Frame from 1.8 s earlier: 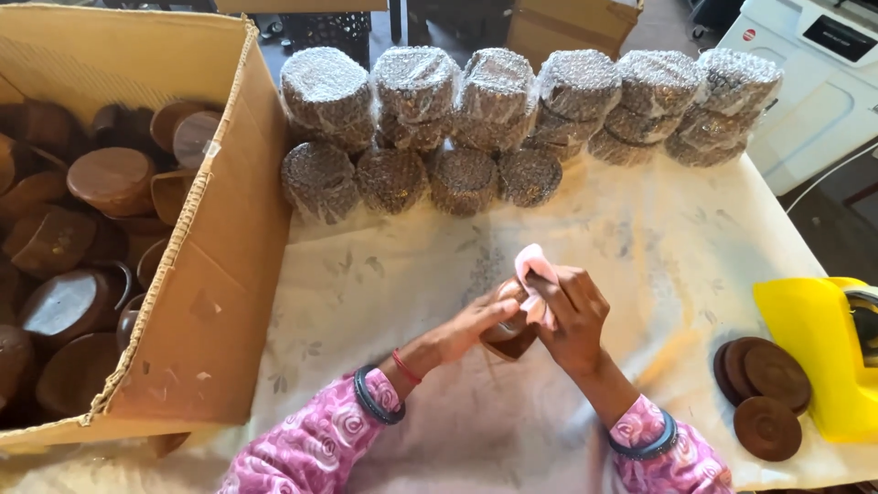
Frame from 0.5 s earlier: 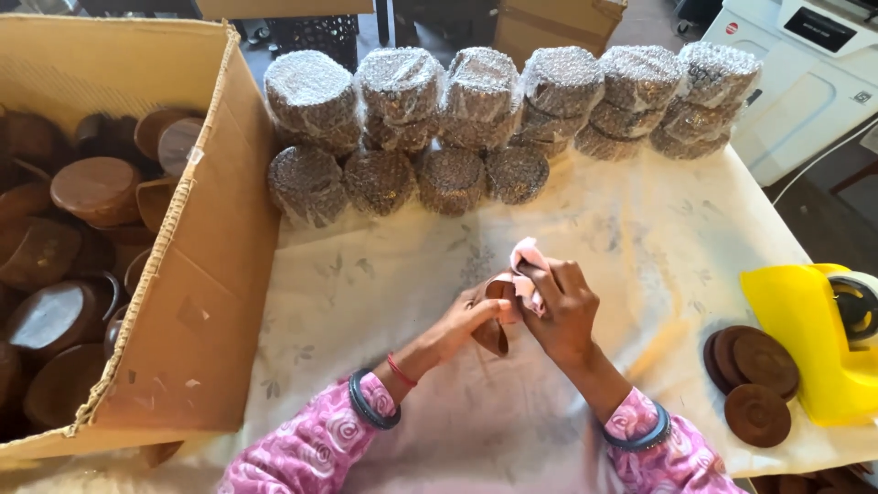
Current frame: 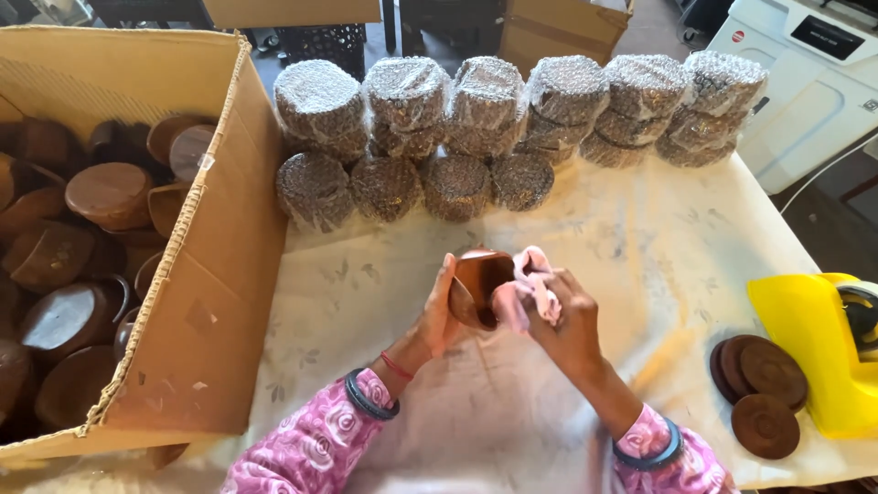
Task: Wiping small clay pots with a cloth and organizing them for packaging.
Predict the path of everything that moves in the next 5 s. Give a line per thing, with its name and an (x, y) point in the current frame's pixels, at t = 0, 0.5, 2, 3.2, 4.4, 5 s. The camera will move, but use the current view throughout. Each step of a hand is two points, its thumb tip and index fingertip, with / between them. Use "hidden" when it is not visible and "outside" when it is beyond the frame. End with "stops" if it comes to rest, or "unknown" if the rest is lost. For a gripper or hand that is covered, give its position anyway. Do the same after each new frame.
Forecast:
small brown clay pot: (481, 291) (494, 301) (509, 315) (507, 331) (502, 331) (508, 303)
pink cloth: (528, 287) (494, 312) (533, 272) (532, 282) (511, 294) (543, 290)
left hand: (451, 256)/(498, 257) (471, 272)/(499, 258) (504, 325)/(520, 286) (513, 323)/(527, 291) (502, 332)/(510, 311) (512, 334)/(513, 264)
right hand: (526, 297)/(527, 275) (493, 335)/(479, 301) (535, 297)/(533, 270) (525, 293)/(539, 273) (527, 310)/(511, 295) (535, 296)/(533, 277)

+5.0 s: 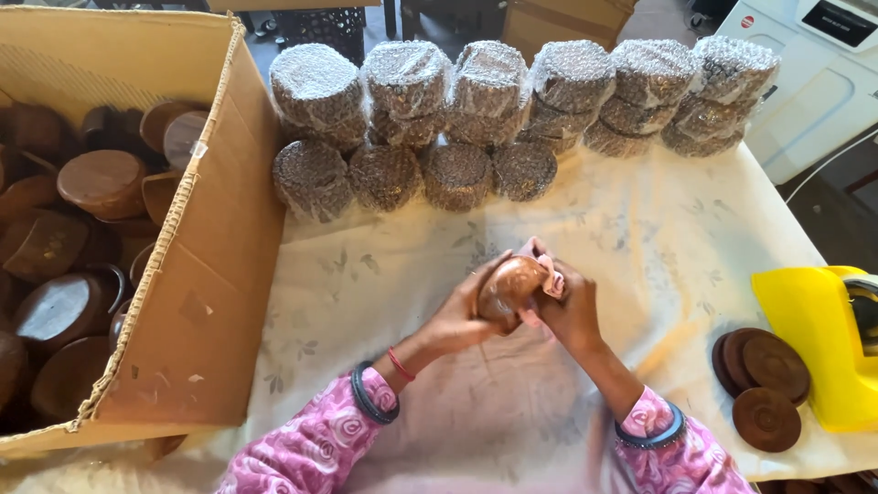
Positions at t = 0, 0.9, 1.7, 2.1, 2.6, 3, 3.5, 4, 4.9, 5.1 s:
small brown clay pot: (509, 291) (501, 308) (507, 269) (498, 278) (490, 283) (474, 269) (500, 284) (509, 268) (485, 256) (476, 242)
pink cloth: (545, 279) (530, 263) (513, 283) (491, 305) (518, 307) (506, 299) (543, 296) (575, 262) (499, 252) (456, 258)
left hand: (513, 322)/(514, 252) (495, 295)/(511, 285) (491, 273)/(498, 238) (476, 260)/(507, 254) (470, 261)/(491, 240) (433, 242)/(482, 246) (501, 289)/(511, 279) (484, 263)/(503, 262) (473, 264)/(484, 259) (453, 253)/(465, 246)
right hand: (536, 284)/(535, 265) (531, 273)/(536, 253) (504, 302)/(504, 268) (498, 327)/(488, 294) (520, 301)/(516, 295) (511, 302)/(513, 275) (547, 270)/(547, 289) (595, 249)/(605, 241) (509, 233)/(509, 215) (465, 274)/(462, 235)

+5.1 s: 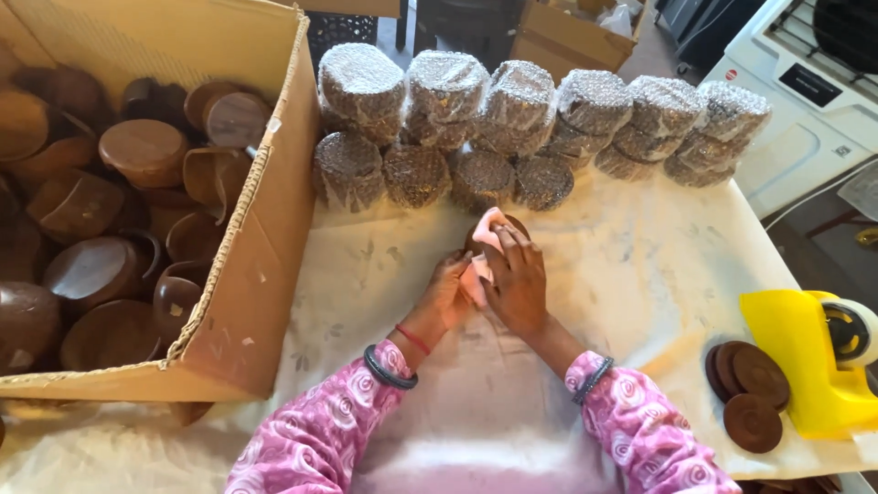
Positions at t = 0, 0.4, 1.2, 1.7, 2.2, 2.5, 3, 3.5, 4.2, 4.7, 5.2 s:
small brown clay pot: (494, 243) (491, 243) (493, 271) (492, 289) (515, 274) (491, 298) (507, 289) (494, 288) (490, 296) (483, 255) (489, 267)
pink cloth: (481, 254) (517, 263) (509, 233) (505, 251) (512, 245) (496, 261) (530, 255) (513, 259) (503, 270) (513, 252) (521, 252)
left hand: (471, 252)/(482, 246) (474, 254)/(484, 249) (500, 303)/(501, 292) (504, 311)/(504, 293) (502, 314)/(497, 306) (496, 315)/(497, 304) (501, 320)/(507, 305) (513, 312)/(514, 293) (512, 314)/(507, 292) (489, 279)/(493, 266) (490, 289)/(504, 264)
right hand: (488, 269)/(490, 232) (522, 240)/(525, 236) (513, 255)/(512, 245) (506, 271)/(506, 251) (528, 247)/(510, 251) (500, 279)/(499, 265) (524, 255)/(523, 251) (510, 277)/(513, 253) (504, 295)/(503, 272) (518, 267)/(505, 257) (518, 265)/(520, 246)

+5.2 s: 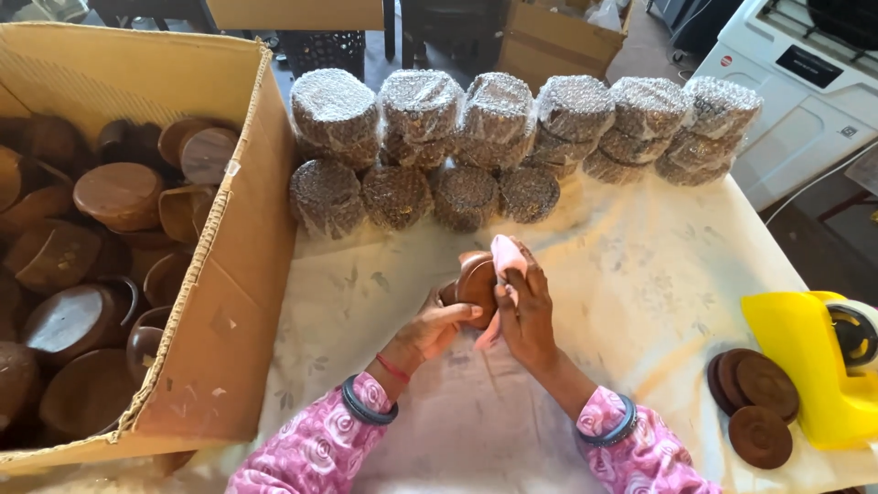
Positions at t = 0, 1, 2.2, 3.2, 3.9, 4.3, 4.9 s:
pink cloth: (505, 272) (514, 301) (485, 287) (478, 267) (469, 313) (479, 283) (474, 325)
left hand: (476, 312)/(490, 284) (461, 273)/(490, 267) (458, 267)/(497, 275) (446, 261)/(488, 265) (446, 266)/(489, 272) (452, 272)/(489, 276) (456, 269)/(484, 261)
right hand: (503, 286)/(504, 265) (551, 268)/(536, 287) (489, 308)/(485, 301) (473, 315)/(468, 269) (480, 317)/(469, 304) (483, 314)/(476, 288) (482, 310)/(479, 292)

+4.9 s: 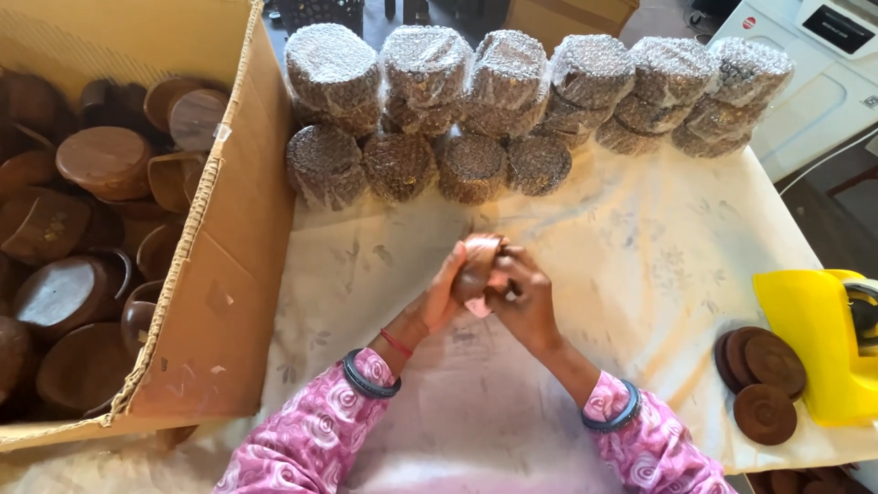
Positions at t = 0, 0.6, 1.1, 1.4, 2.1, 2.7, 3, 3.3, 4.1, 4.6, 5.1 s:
small brown clay pot: (479, 270) (494, 272) (487, 266) (493, 267) (489, 276) (491, 265) (491, 268) (484, 272) (487, 288) (487, 280) (490, 274)
pink cloth: (479, 302) (501, 249) (489, 297) (496, 284) (494, 252) (490, 294) (494, 281) (489, 262) (501, 241) (515, 246) (523, 245)
left hand: (462, 244)/(491, 236) (488, 271)/(480, 217) (473, 254)/(509, 237) (476, 256)/(499, 234) (462, 267)/(485, 248) (476, 256)/(486, 229) (478, 259)/(476, 218) (461, 247)/(506, 241) (487, 258)/(509, 266) (485, 262)/(503, 256) (471, 246)/(507, 249)
right hand: (487, 287)/(485, 269) (500, 275)/(499, 252) (504, 280)/(501, 254) (502, 275)/(501, 253) (504, 279)/(500, 254) (506, 280)/(500, 257) (504, 275)/(500, 255) (496, 280)/(492, 260) (505, 268)/(504, 230) (509, 257)/(525, 234) (515, 258)/(529, 232)

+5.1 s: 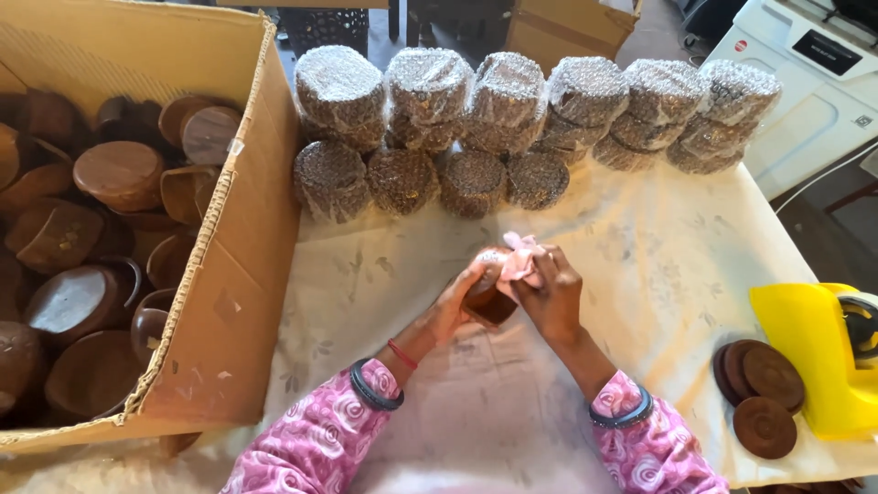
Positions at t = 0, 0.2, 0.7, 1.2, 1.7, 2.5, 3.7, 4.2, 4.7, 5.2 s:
small brown clay pot: (490, 288) (480, 273) (487, 274) (466, 268) (489, 280) (528, 283) stops
pink cloth: (521, 259) (528, 254) (558, 272) (585, 288) (653, 296) stops
round brown clay lid: (764, 427) (764, 427) (764, 427) (764, 427) (764, 427) (764, 427) (764, 427) (766, 424) (702, 368) (576, 278)
left hand: (471, 261)/(506, 264) (464, 257)/(491, 251) (485, 281)/(477, 238) (429, 249)/(465, 246) (452, 257)/(487, 258) (499, 304)/(496, 272) (488, 308)/(490, 280) (490, 310)/(493, 282) stops
right hand: (515, 272)/(527, 247) (524, 270)/(535, 244) (492, 315)/(480, 299) (599, 295)/(584, 274) (505, 297)/(517, 265) (593, 259)/(594, 256) (783, 474)/(794, 467) (743, 426)/(802, 419) (696, 382)/(700, 364) (591, 277)/(599, 255)

